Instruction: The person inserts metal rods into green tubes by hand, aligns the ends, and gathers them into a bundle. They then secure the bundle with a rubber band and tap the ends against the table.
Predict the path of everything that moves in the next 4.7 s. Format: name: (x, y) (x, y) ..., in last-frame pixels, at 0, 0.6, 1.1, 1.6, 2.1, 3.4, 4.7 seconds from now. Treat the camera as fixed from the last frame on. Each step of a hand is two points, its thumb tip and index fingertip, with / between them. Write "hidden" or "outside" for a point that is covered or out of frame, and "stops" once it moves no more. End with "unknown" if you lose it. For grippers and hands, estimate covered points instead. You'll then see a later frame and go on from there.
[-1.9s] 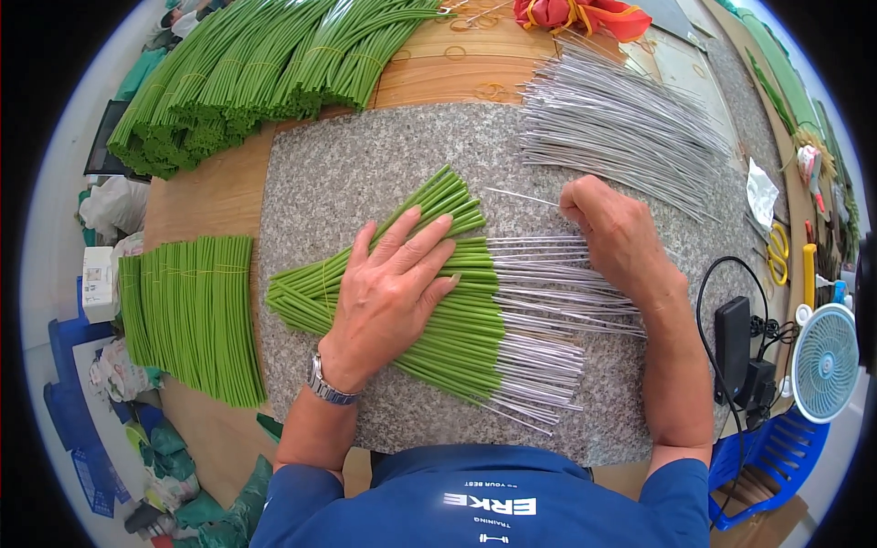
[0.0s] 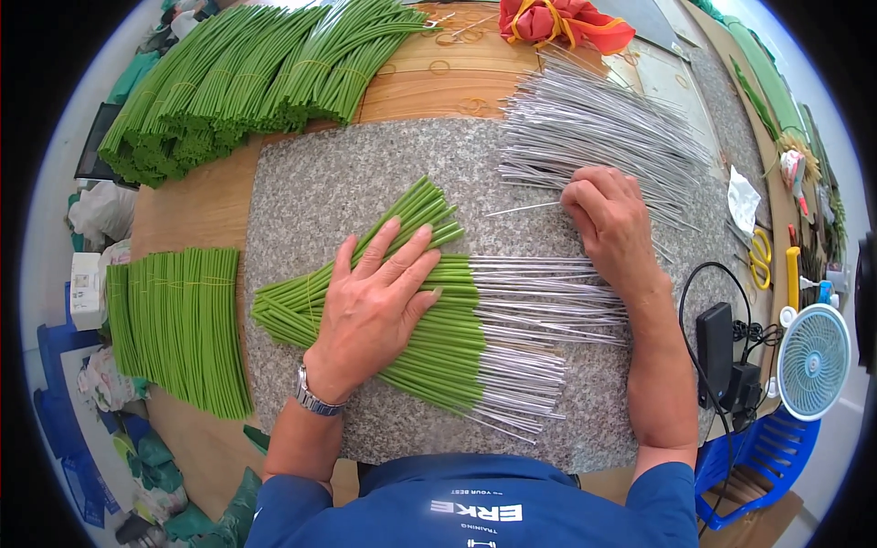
thin metal rod: (582, 204) (571, 225) (571, 227) (558, 237) (533, 249) hidden hidden
thin metal rod: hidden hidden hidden hidden hidden (578, 209) (567, 241)
right hand: (571, 203)/(570, 199) (554, 227)/(550, 223) (553, 231)/(550, 225) (526, 245)/(509, 240) (513, 257)/(502, 249) (570, 213)/(570, 206) (556, 241)/(550, 239)

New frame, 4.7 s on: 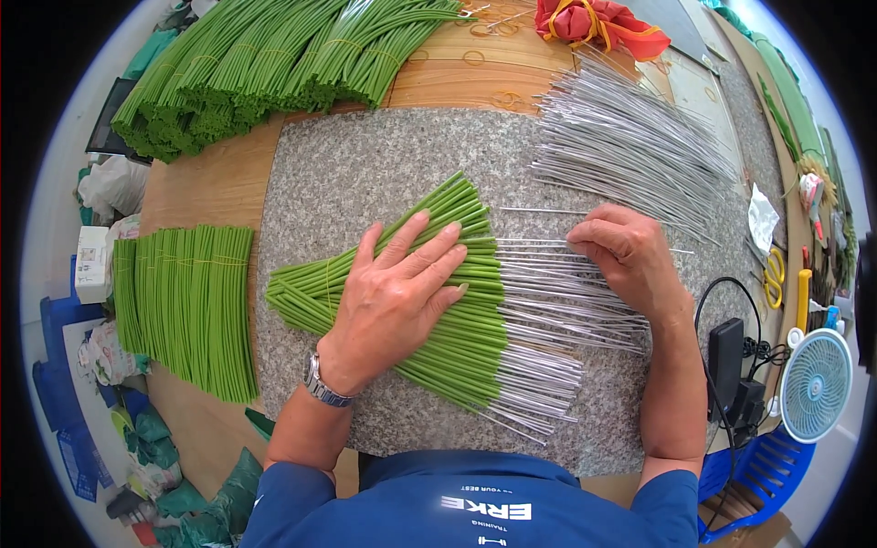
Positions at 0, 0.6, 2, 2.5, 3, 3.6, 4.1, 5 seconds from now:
thin metal rod: (592, 244) (559, 239) hidden hidden hidden hidden hidden hidden
thin metal rod: (600, 215) (599, 215) (594, 235) (557, 238) hidden hidden hidden hidden
thin metal rod: hidden hidden hidden hidden (612, 219) (595, 235) (588, 232) (586, 236)
right hand: (581, 244)/(575, 241) (568, 218)/(569, 213) (579, 238)/(568, 234) (527, 232)/(524, 231) (586, 204)/(586, 205) (565, 232)/(566, 231) (553, 235)/(554, 233) (608, 141)/(609, 138)

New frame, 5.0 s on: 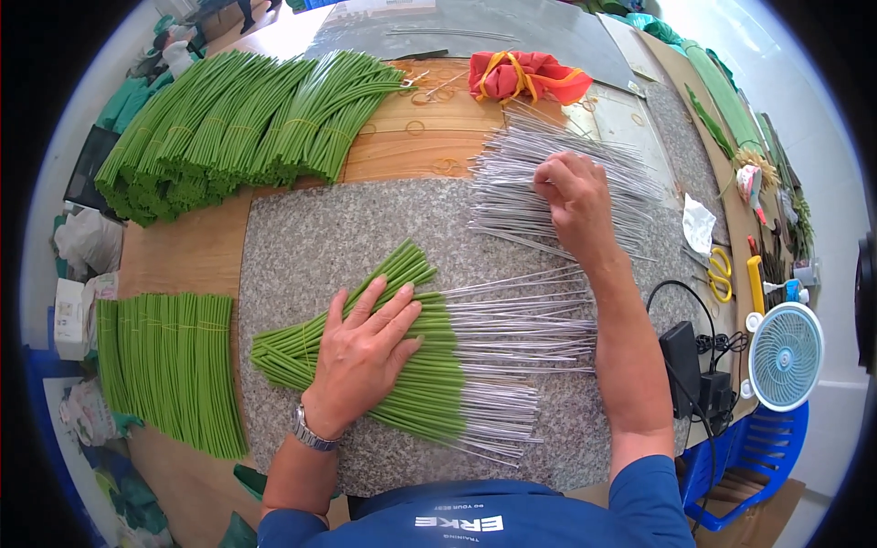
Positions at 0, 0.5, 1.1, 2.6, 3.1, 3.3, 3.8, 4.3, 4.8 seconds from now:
thin metal rod: (565, 185) (539, 188) (535, 264) hidden hidden hidden hidden hidden hidden
thin metal rod: hidden hidden hidden (535, 269) (535, 269) (535, 268) (535, 265) (511, 276) hidden
right hand: (539, 187)/(538, 185) (524, 185)/(528, 179) (496, 271)/(497, 270) (496, 269)/(494, 268) (495, 272)/(493, 272) (499, 271)/(491, 269) (496, 272)/(487, 270) (466, 289)/(460, 287) (489, 273)/(492, 259)

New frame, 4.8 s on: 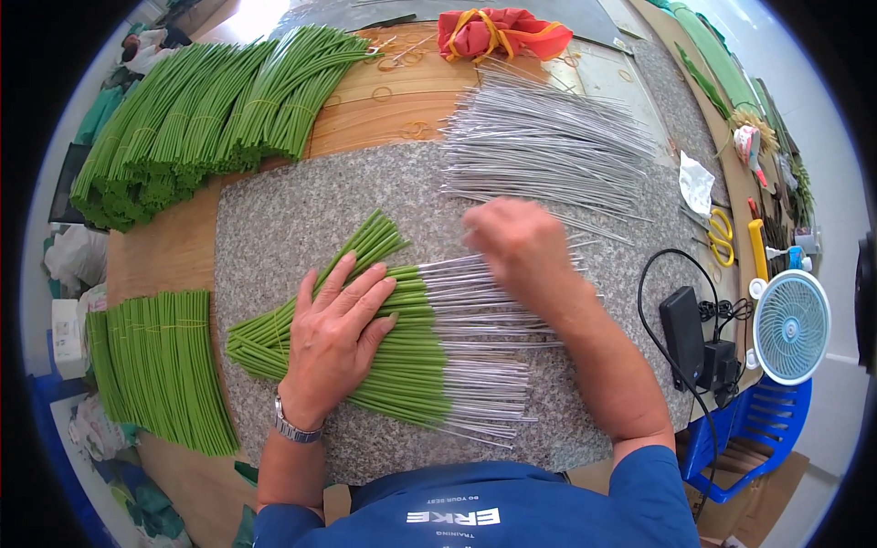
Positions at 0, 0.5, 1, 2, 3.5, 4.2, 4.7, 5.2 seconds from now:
thin metal rod: hidden hidden (521, 212) (521, 212) (521, 212) (521, 212) (520, 212) (501, 229)
right hand: (469, 240)/(471, 225) (509, 223)/(505, 213) (504, 222)/(495, 217) (491, 234)/(484, 230) (477, 234)/(471, 228) (471, 253)/(454, 251) (489, 214)/(490, 207) (482, 232)/(480, 232)

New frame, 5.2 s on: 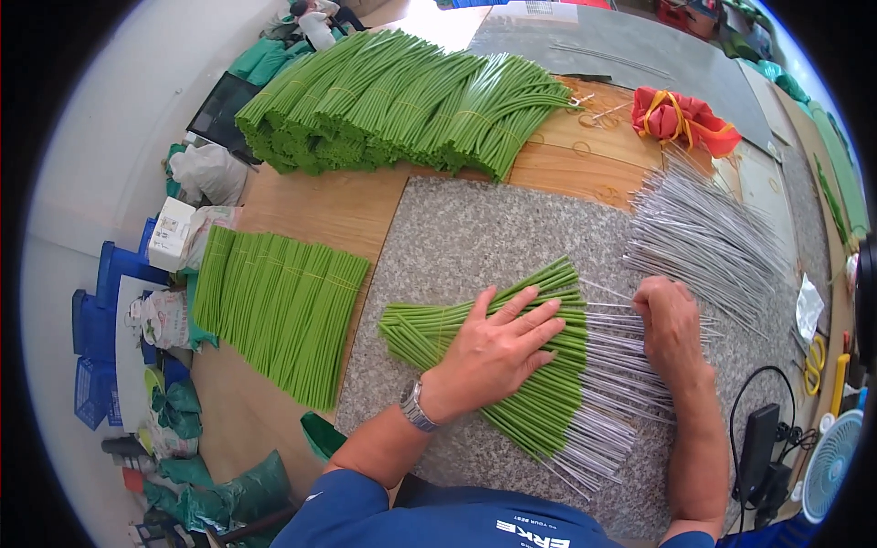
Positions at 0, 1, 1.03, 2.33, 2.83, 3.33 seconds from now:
right hand: (639, 303)/(640, 302) (647, 315)/(630, 304) (646, 316)/(630, 305) (607, 317)/(600, 305) (653, 286)/(654, 280) (661, 276)/(657, 272)

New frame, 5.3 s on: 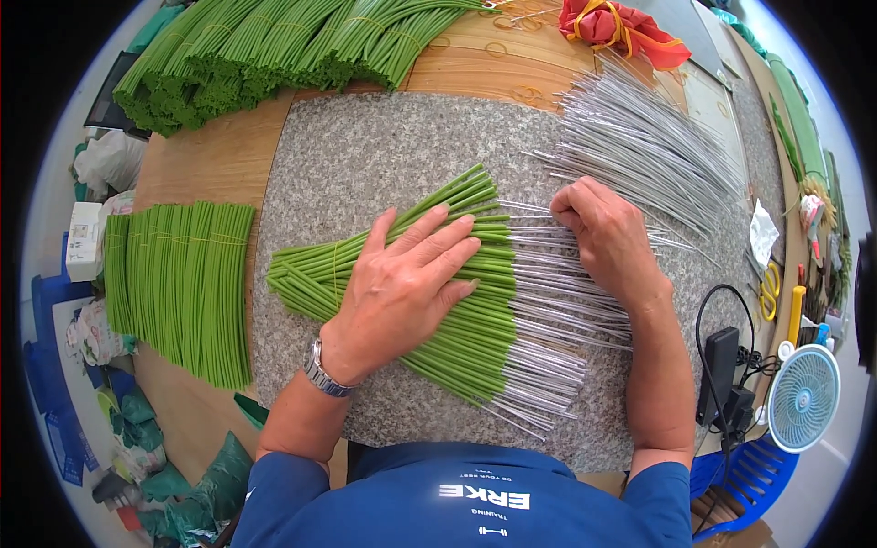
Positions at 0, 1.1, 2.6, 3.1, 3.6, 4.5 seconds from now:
thin metal rod: hidden hidden hidden (637, 204) (633, 201) (605, 216)
right hand: (567, 217)/(563, 213) (559, 222)/(555, 213) (528, 227)/(514, 220) (597, 193)/(599, 184) (629, 213)/(626, 196) (586, 230)/(576, 221)

